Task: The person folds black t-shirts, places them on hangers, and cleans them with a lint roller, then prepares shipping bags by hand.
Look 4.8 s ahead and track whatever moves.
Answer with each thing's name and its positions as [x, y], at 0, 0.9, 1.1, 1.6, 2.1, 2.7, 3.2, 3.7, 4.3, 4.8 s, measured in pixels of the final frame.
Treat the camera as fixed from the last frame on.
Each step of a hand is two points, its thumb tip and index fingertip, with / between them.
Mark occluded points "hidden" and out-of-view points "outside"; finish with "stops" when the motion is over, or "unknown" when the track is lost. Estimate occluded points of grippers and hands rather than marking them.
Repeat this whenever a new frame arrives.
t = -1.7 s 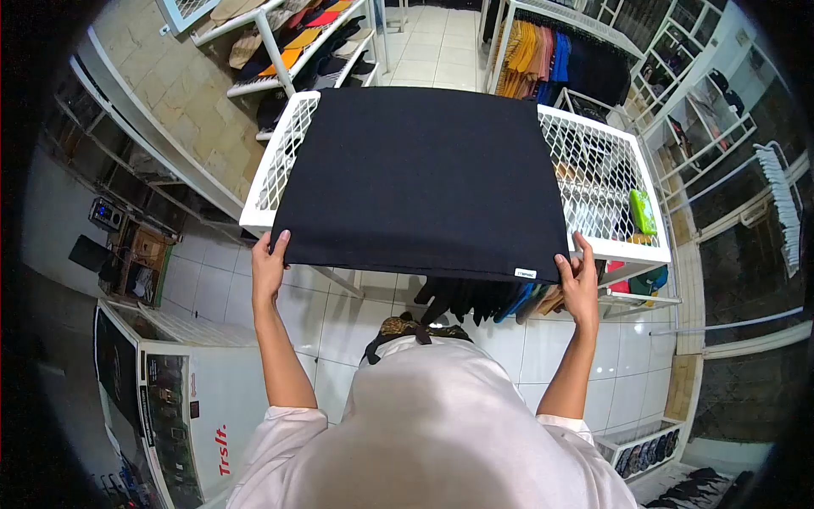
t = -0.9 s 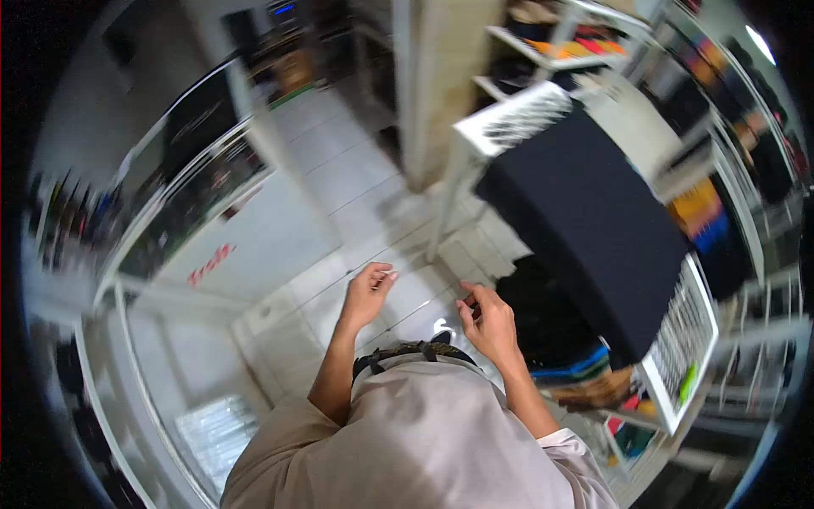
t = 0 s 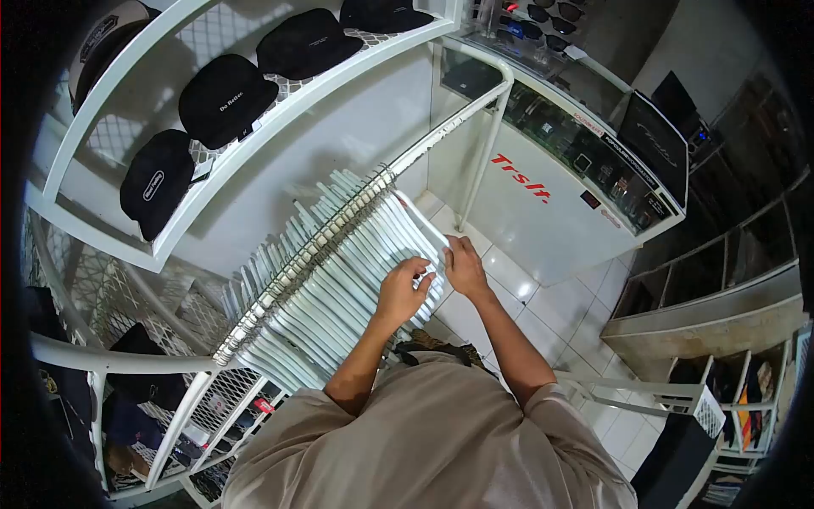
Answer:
black t-shirt with blue logo: [674, 458] [674, 458] [674, 458] [674, 458] [694, 502] [710, 495] [715, 495] [714, 498] [700, 505] hidden
white hanger with red label: [404, 206] [619, 366] [630, 440] [616, 504] [611, 499] [636, 490] outside outside outside hidden
left hand: [431, 275]/[425, 264] [590, 348]/[605, 337] [617, 418]/[630, 411] [640, 454]/[657, 452] [653, 453]/[659, 458] [674, 461]/[677, 465] [674, 460]/[676, 464] [673, 466]/[679, 465] [675, 464]/[680, 463] [676, 475]/[682, 472]
right hand: [444, 252]/[445, 239] [604, 423]/[615, 420] [610, 462]/[632, 458] outside outside [619, 503]/[630, 508] outside outside outside outside

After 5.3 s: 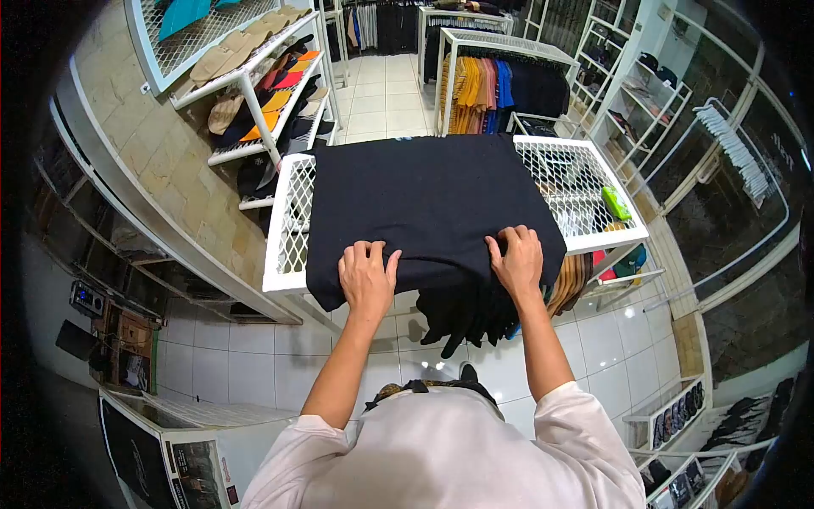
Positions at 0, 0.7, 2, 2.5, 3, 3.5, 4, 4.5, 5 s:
black t-shirt with blue logo: [426, 210] [425, 205] [422, 235] [419, 211] [417, 215] [417, 213] [424, 233] [425, 232] [411, 213]
left hand: [397, 253]/[382, 246] [376, 227]/[360, 215] [357, 310]/[349, 316] [365, 259]/[353, 244] [362, 230]/[351, 223] [362, 282]/[364, 269] [367, 257]/[358, 253] [369, 245]/[360, 222] [370, 240]/[359, 224]
right hand: [491, 240]/[503, 236] [466, 212]/[475, 211] [507, 274]/[512, 277] [496, 233]/[508, 221] [486, 207]/[495, 200] [492, 267]/[491, 247] [486, 232]/[495, 234] [483, 226]/[494, 209] [419, 151]/[430, 156]

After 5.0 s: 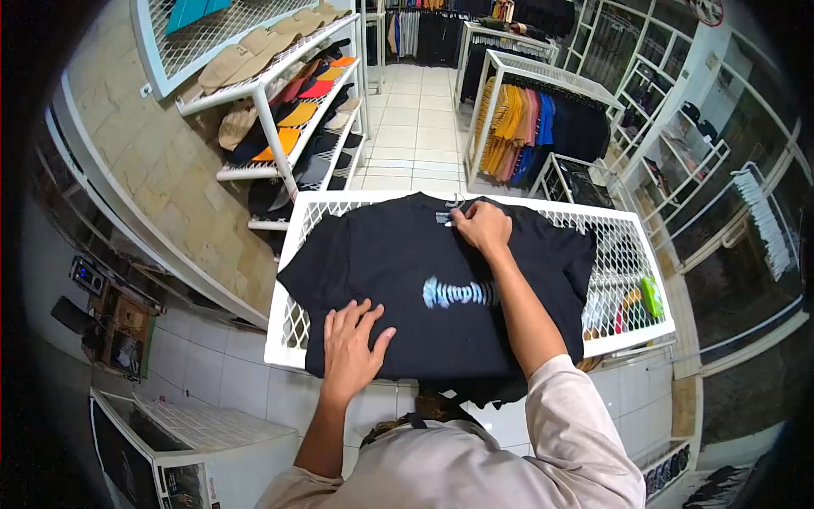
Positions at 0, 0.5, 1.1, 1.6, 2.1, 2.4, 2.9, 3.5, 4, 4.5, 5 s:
black t-shirt with blue logo: [439, 295] [443, 282] [445, 377] [443, 449] outside outside outside [524, 507] outside [579, 477] [610, 440]
white hanger with red label: [454, 219] [449, 162] [487, 277] [430, 407] [349, 497] outside outside [529, 489] [547, 488] [627, 456] [635, 416]
left hand: [389, 331]/[378, 309] [389, 306]/[375, 306] [422, 271]/[428, 237] [366, 407]/[355, 385] outside outside outside outside/[481, 506] outside/[495, 506] [624, 443]/[605, 436] [628, 391]/[608, 387]
right hand: [457, 216]/[468, 221] [451, 132]/[456, 139] [531, 213]/[545, 207] [398, 383]/[427, 358] outside/[393, 507] outside [495, 492]/[497, 463] [551, 461]/[548, 455] [554, 474]/[554, 469] [619, 409]/[630, 390] [638, 290]/[652, 271]

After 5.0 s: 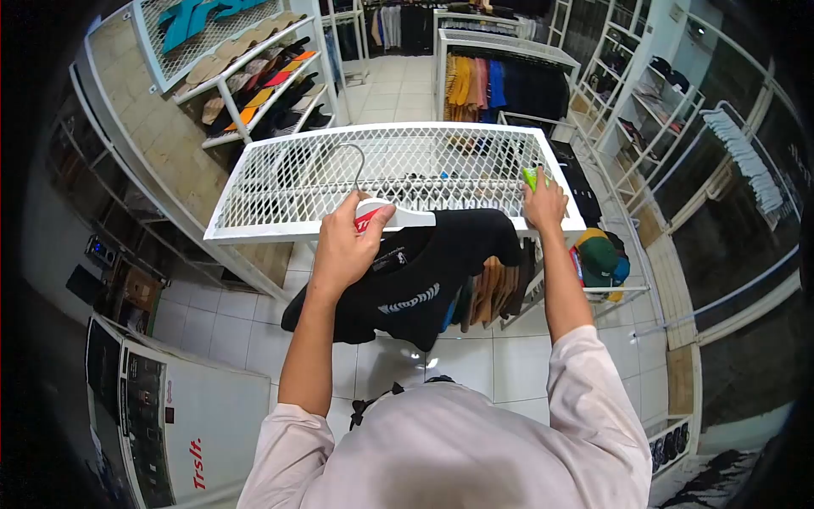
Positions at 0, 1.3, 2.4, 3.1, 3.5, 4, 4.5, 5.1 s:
black t-shirt with blue logo: [407, 286] [276, 352] [279, 335] [261, 326] [269, 334] [275, 344] [272, 326] [244, 358]
white hanger with red label: [375, 218] [239, 307] [256, 330] [239, 328] [215, 313] [224, 306] [211, 304] [199, 294]
green lint brush: [533, 181] [331, 287] [389, 264] [304, 287] [360, 271] [338, 283] [386, 222] [275, 311]
left hand: [389, 207]/[376, 208] [245, 295]/[243, 305] [250, 338]/[256, 318] [235, 339]/[241, 312] [226, 308]/[227, 308] [234, 303]/[234, 312] [224, 300]/[224, 305] [200, 294]/[172, 285]
right hand: [524, 185]/[541, 166] [320, 309]/[329, 271] [377, 270]/[395, 245] [295, 306]/[301, 265] [346, 281]/[371, 249] [333, 299]/[345, 268] [371, 230]/[402, 205] [272, 358]/[256, 311]

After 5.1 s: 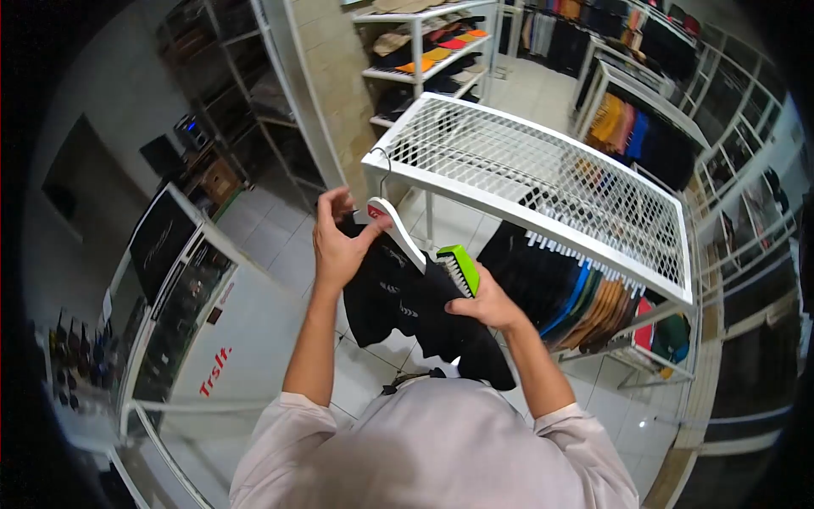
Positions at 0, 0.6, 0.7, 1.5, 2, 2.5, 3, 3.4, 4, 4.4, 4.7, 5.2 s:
black t-shirt with blue logo: [410, 305] [302, 318] [288, 323] [225, 351] [263, 311] [301, 303] [334, 287] [367, 282] [377, 308] [413, 296] [435, 283] [433, 304]
white hanger with red label: [383, 218] [252, 266] [239, 278] [188, 319] [230, 289] [263, 295] [314, 303] [330, 282] [357, 251] [394, 249] [416, 251] [461, 264]
green lint brush: [460, 270] [345, 349] [328, 317] [261, 262] [364, 226] [425, 219] [433, 230] [476, 230] [448, 269] [496, 258] [591, 224] [595, 213]
left hand: [387, 219]/[346, 193] [254, 274]/[251, 270] [239, 285]/[236, 285] [179, 321]/[192, 323] [236, 291]/[232, 295] [268, 300]/[267, 273] [307, 304]/[320, 286] [323, 285]/[332, 269] [356, 246]/[366, 259] [392, 247]/[399, 260] [407, 269]/[416, 257] [459, 283]/[459, 261]
right hand: [445, 316]/[437, 261] [341, 365]/[332, 337] [324, 329]/[320, 301] [256, 280]/[258, 241] [352, 235]/[374, 206] [409, 227]/[437, 200] [422, 235]/[437, 213] [463, 238]/[488, 214] [441, 282]/[464, 254] [485, 270]/[514, 248] [581, 230]/[611, 218] [547, 258]/[561, 249]

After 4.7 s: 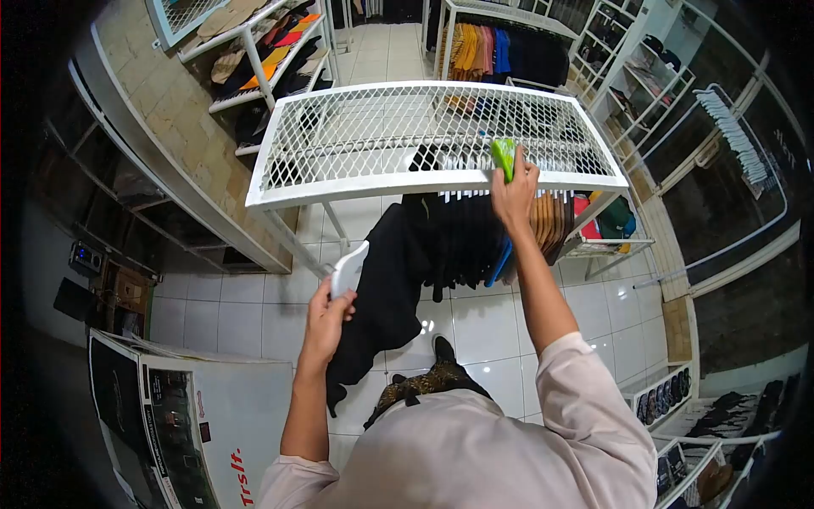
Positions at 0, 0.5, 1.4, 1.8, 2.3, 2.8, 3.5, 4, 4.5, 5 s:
black t-shirt with blue logo: [382, 293] [386, 306] [417, 245] [416, 247] [421, 244] [436, 234] [441, 227] [441, 236] stops
white hanger with red label: [346, 272] [391, 254] [412, 193] [411, 193] hidden hidden hidden hidden hidden hidden
left hand: [348, 295]/[349, 277] [399, 273]/[387, 252] [426, 229]/[413, 213] [424, 223]/[411, 209] [438, 225]/[431, 213] [443, 231]/[434, 206] [447, 237]/[438, 208] [458, 283]/[451, 267] [508, 324]/[503, 309] [633, 296]/[629, 286]
right hand: [497, 169]/[522, 145] [477, 211]/[487, 196] [421, 244]/[425, 229] [421, 233]/[425, 221] [446, 233]/[452, 218] [460, 237]/[467, 218] [479, 240]/[486, 219] [493, 273]/[503, 253] [575, 334]/[582, 325] [659, 318]/[659, 312]

